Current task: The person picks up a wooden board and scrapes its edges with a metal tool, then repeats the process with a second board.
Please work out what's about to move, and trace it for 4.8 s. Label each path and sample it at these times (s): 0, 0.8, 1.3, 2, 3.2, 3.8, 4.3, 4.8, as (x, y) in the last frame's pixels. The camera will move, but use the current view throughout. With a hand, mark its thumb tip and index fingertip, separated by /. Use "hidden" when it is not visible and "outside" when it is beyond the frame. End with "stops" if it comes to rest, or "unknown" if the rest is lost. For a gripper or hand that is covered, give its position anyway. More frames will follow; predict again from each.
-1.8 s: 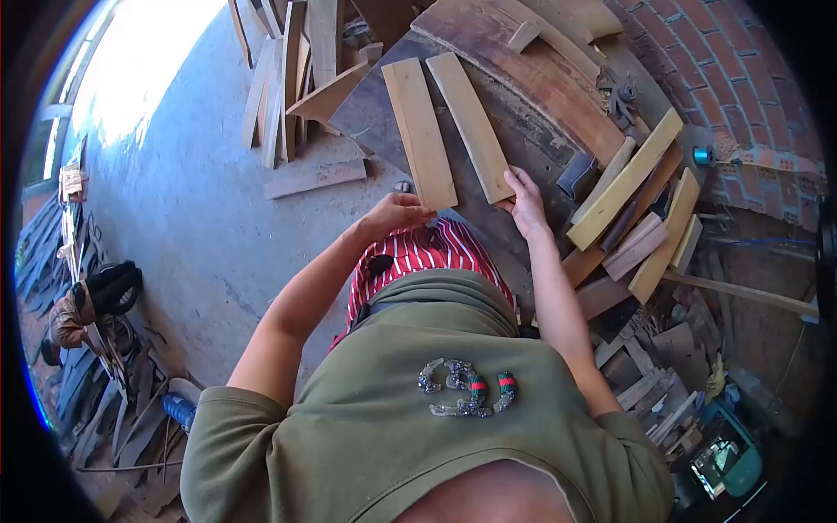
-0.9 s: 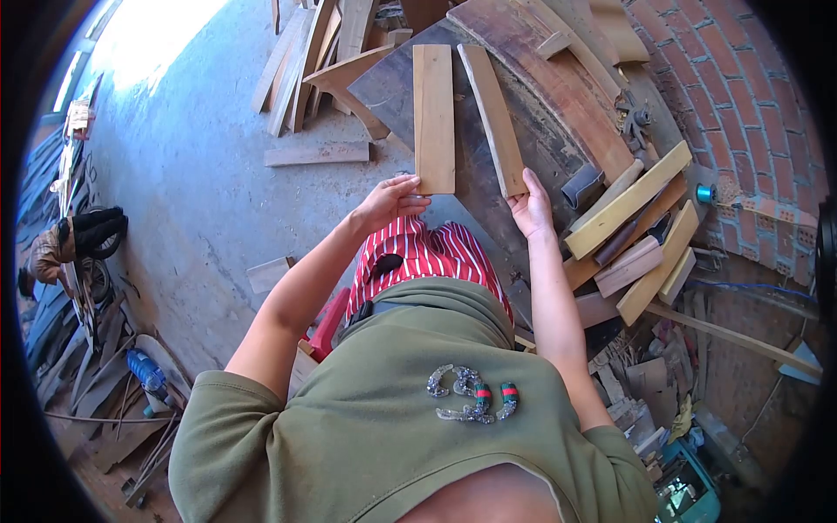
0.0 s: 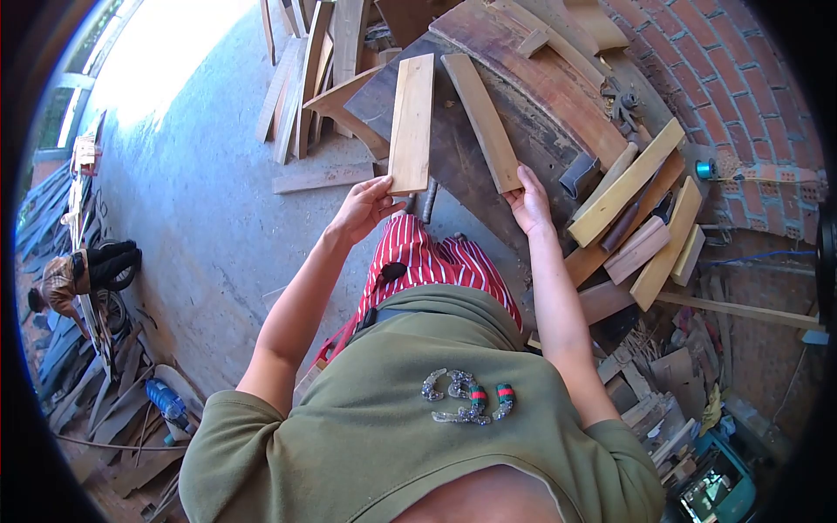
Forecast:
pale wooden board: (412, 123) (428, 132) (424, 125) (418, 110) (412, 111) (407, 128) stops
pale wooden board: (484, 122) (465, 129) (465, 127) (468, 134) (498, 142) stops
wide metal scraper with wooden handle: (632, 213) (632, 213) (632, 213) (632, 213) (613, 211) (451, 155) (400, 159) (413, 122)
left hand: (385, 176)/(400, 177) (427, 191)/(436, 195) (418, 183)/(427, 185) (493, 161)/(478, 163) (387, 147)/(378, 148) (389, 155)/(402, 179) (388, 153)/(410, 174) (391, 146)/(410, 172)
right hand: (523, 166)/(514, 159) (489, 177)/(490, 164) (488, 176)/(486, 164) (581, 212)/(589, 196) (597, 219)/(612, 206) (448, 181)/(455, 148) (392, 172)/(408, 145) (403, 130)/(420, 103)

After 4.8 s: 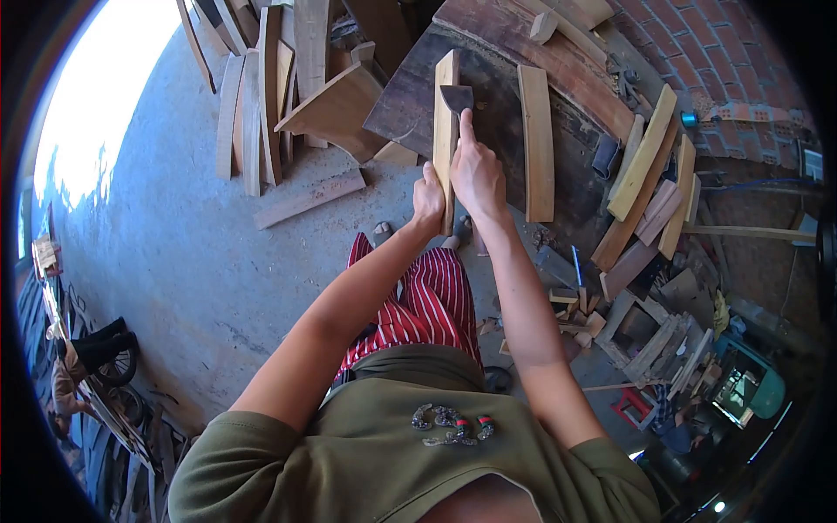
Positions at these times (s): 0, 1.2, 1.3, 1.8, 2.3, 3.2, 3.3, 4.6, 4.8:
wide metal scraper with wooden handle: (463, 136) (462, 138) (463, 141) (481, 112) (496, 155) (475, 156) (466, 172) (471, 159) (467, 193)
right hand: (461, 150)/(472, 115) (462, 154)/(471, 118) (463, 156)/(471, 122) (466, 86)/(472, 72) (509, 138)/(483, 118) (473, 164)/(485, 135) (471, 171)/(493, 132) (464, 155)/(467, 123) (465, 191)/(465, 154)

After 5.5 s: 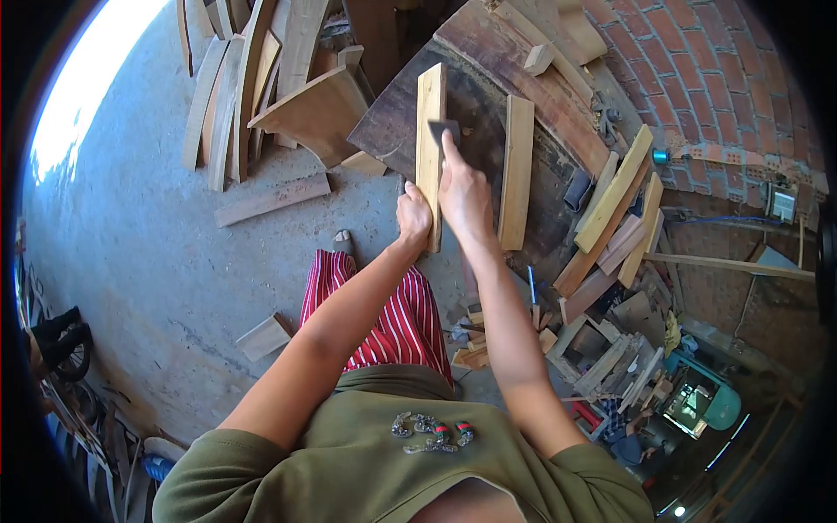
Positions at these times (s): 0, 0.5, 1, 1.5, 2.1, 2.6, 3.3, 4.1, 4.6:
wide metal scraper with wooden handle: (451, 170) (450, 183) (451, 145) (453, 137) (450, 172) (454, 142) (454, 159) (454, 166) (451, 141)
right hand: (447, 165)/(452, 135) (446, 180)/(449, 147) (444, 126)/(449, 101) (446, 103)/(447, 80) (447, 168)/(447, 139) (445, 113)/(445, 87) (445, 145)/(445, 118) (444, 137)/(444, 110) (441, 100)/(442, 80)

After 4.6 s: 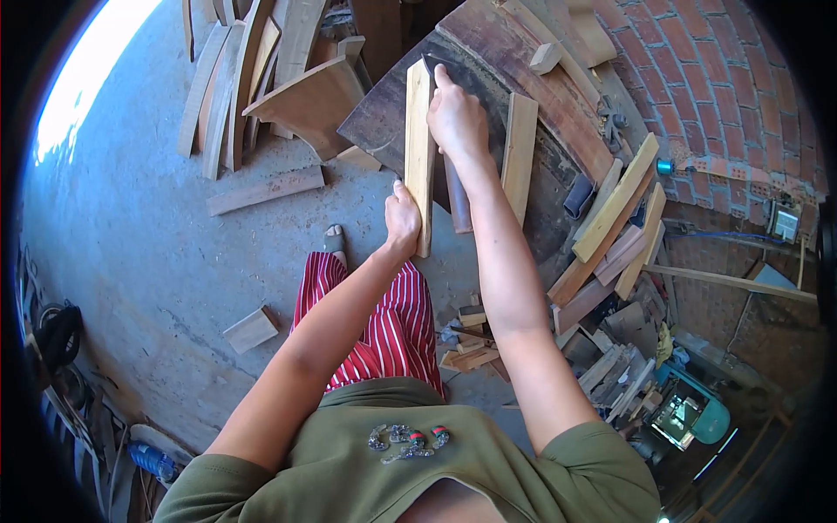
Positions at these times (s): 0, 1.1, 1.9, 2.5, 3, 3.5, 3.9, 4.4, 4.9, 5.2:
wide metal scraper with wooden handle: (447, 137) (445, 139) (441, 221) (439, 175) (437, 192) (441, 164) (443, 163) (440, 142) (439, 178) (439, 164)
left hand: (395, 182)/(410, 201) (397, 186)/(412, 205) (398, 184)/(419, 198) (393, 169)/(412, 184) (393, 173)/(414, 188) (395, 177)/(410, 192) stops
right hand: (438, 93)/(441, 72) (437, 98)/(440, 74) (438, 224)/(442, 184) (432, 168)/(441, 133) (430, 182)/(435, 149) (433, 146)/(436, 116) (434, 138)/(436, 108) (430, 105)/(433, 76) (430, 165)/(431, 128) (431, 128)/(434, 96)

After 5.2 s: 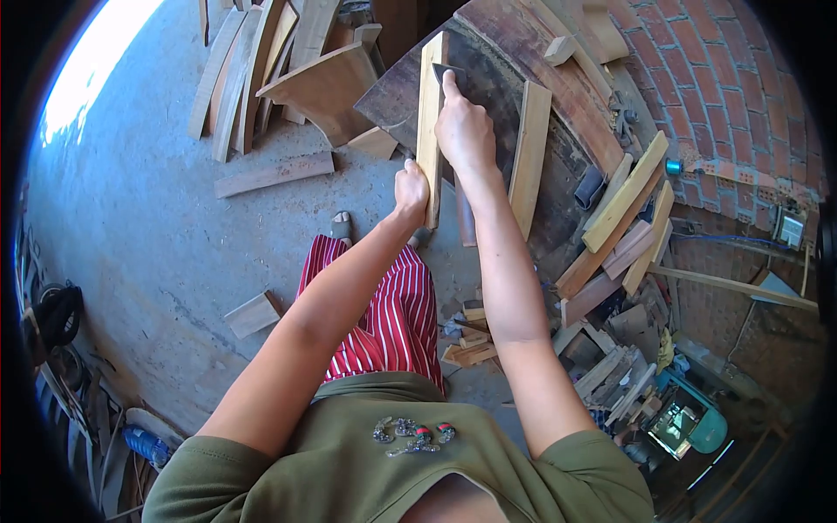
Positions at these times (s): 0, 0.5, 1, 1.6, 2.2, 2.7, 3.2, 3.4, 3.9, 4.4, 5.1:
wide metal scraper with wooden handle: (455, 141) (456, 147) (457, 151) (455, 125) (458, 112) (456, 125) (455, 128) (457, 110) (459, 136) (458, 121) (455, 168)
right hand: (448, 105)/(452, 75) (450, 127)/(451, 93) (448, 130)/(448, 95) (451, 93)/(452, 64) (452, 77)/(453, 49) (447, 96)/(447, 64) (447, 91)/(446, 62) (448, 73)/(448, 45) (449, 107)/(449, 75) (452, 84)/(452, 54) (451, 154)/(450, 115)

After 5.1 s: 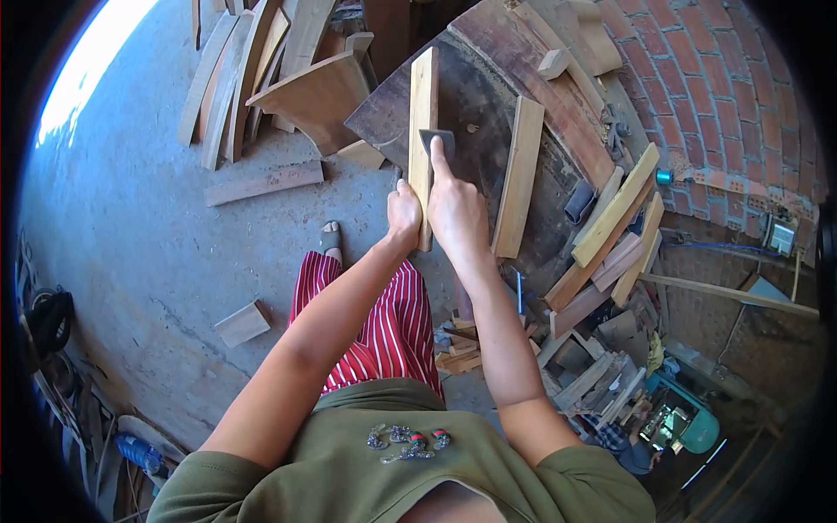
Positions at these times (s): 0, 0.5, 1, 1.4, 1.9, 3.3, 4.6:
wide metal scraper with wooden handle: (446, 190) (442, 199) (442, 172) (443, 158) (444, 169) (441, 143) (444, 145)
right hand: (442, 175)/(442, 135) (429, 189)/(439, 143) (423, 149)/(439, 106) (439, 124)/(440, 86) (436, 164)/(434, 120) (435, 105)/(436, 71) (435, 112)/(430, 73)

